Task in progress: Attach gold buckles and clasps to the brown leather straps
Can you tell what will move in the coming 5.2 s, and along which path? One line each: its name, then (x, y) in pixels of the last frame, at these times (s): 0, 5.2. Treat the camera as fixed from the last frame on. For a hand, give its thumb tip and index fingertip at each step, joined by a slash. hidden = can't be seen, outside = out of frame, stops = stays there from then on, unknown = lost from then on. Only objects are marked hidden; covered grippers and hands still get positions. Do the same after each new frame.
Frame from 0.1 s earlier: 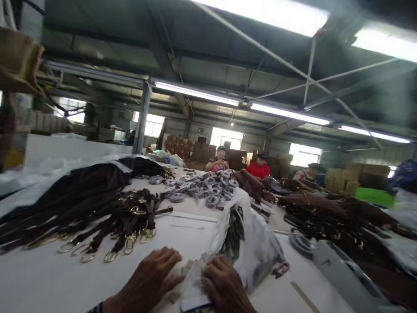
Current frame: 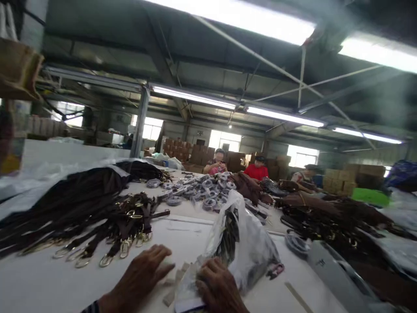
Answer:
right hand: (198, 284)/(198, 284) (205, 177)/(206, 184)

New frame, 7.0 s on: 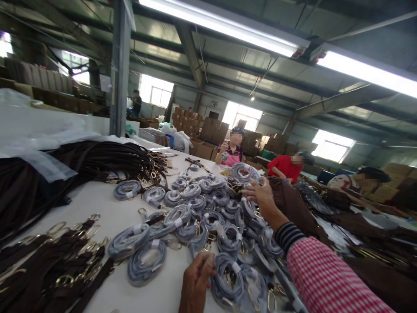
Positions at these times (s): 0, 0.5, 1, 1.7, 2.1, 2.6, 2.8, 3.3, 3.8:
left hand: (211, 256)/(216, 262) (216, 265)/(220, 278) (218, 271)/(222, 281) (208, 250)/(208, 244) (194, 243)/(193, 239) (203, 250)/(201, 257) (202, 245)/(197, 235) stops

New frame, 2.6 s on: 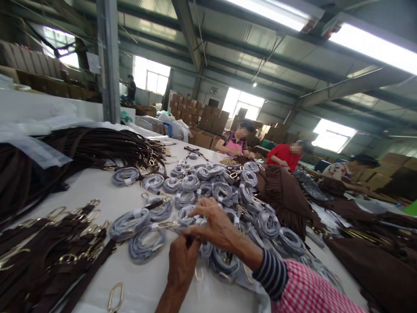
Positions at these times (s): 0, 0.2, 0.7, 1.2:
left hand: (201, 232)/(199, 238) (201, 227)/(196, 219) stops
right hand: (191, 221)/(192, 220) (196, 214)/(199, 222) (207, 199)/(206, 208) (194, 220)/(199, 226)

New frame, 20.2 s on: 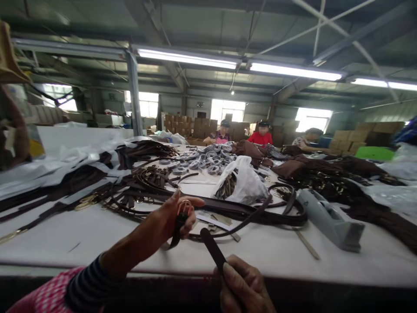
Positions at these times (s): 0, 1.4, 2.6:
brown leather strap with gold clasp: (212, 247) (295, 306) outside
left hand: (183, 194)/(202, 207) (319, 279)/outside outside
right hand: (226, 263)/(220, 283) outside/(296, 258) (338, 311)/outside

